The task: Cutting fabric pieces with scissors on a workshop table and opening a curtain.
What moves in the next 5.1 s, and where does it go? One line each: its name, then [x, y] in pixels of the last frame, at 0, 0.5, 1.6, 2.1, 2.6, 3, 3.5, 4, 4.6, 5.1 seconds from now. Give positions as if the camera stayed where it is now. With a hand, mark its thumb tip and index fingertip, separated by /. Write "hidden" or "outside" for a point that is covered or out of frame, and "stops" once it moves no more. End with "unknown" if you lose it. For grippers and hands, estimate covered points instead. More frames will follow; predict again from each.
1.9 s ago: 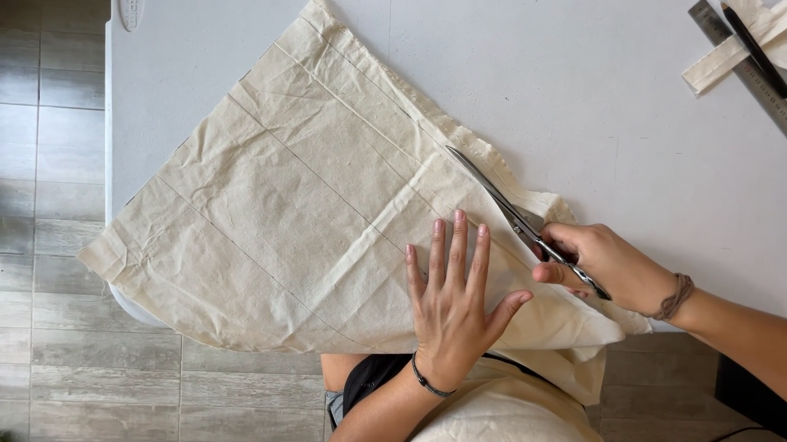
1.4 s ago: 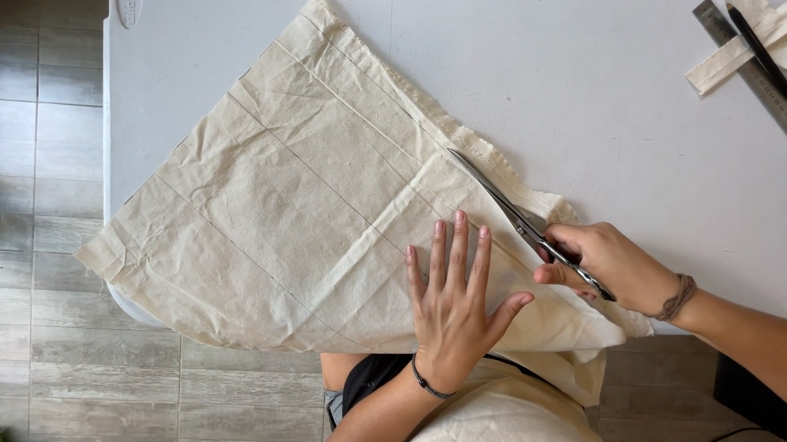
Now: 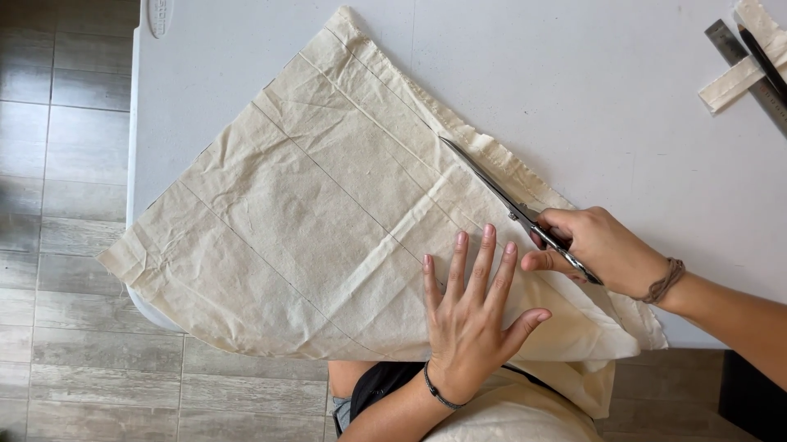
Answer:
metal tailor scissors: [521, 216] [521, 216] [560, 295] [574, 314] [562, 298] [559, 295] [560, 288] [545, 265] [545, 263] [540, 254]
cream fabric with pencil lines: [354, 215] [356, 214] [390, 271] [427, 276] [419, 261] [416, 252] [416, 250] [414, 244] stops
left hand: [551, 311]/[512, 243] [552, 312]/[513, 241] [580, 421]/[557, 340] [550, 325]/[526, 251] [552, 324]/[519, 247] [550, 317]/[514, 241] [551, 316]/[516, 239] stops
right hand: [518, 265]/[551, 256] [518, 267]/[545, 258] [557, 340]/[572, 339] [570, 362]/[574, 358] [552, 340]/[572, 345] [548, 339]/[569, 342] [560, 332]/[563, 332] [539, 311]/[552, 311] [541, 309]/[556, 312] [540, 300]/[544, 297]

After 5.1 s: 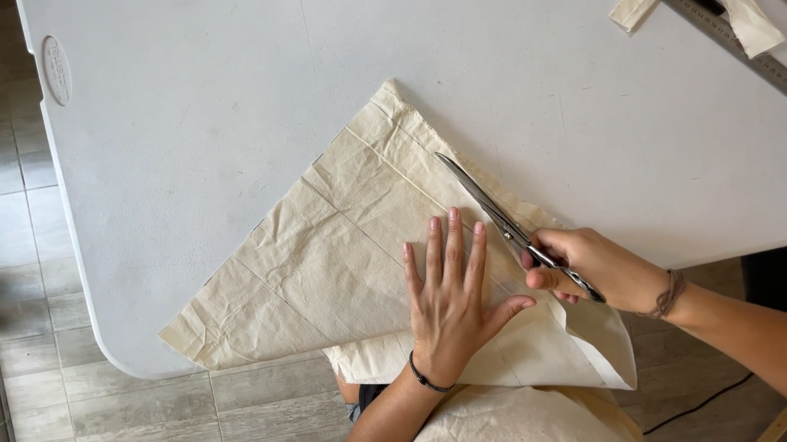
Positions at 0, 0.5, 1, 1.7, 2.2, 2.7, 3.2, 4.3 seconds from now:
metal tailor scissors: [516, 233] [501, 215] [519, 243] [527, 262] [528, 259] [507, 242] [506, 240] [484, 216]
cream fabric with pencil lines: [386, 252] [385, 249] [397, 258] [393, 267] [393, 267] [381, 265] [380, 260] [376, 256]
left hand: [537, 300]/[480, 223] [539, 302]/[485, 221] [546, 325]/[498, 245] [504, 271]/[450, 206] [507, 273]/[451, 206] [502, 274]/[449, 206] [500, 271]/[446, 203] [498, 269]/[443, 203]
right hand: [523, 281]/[533, 274] [500, 261]/[524, 259] [518, 290]/[540, 290] [523, 313]/[545, 307] [525, 313]/[539, 301] [501, 286]/[522, 282] [511, 281]/[517, 281] [485, 259]/[501, 259]

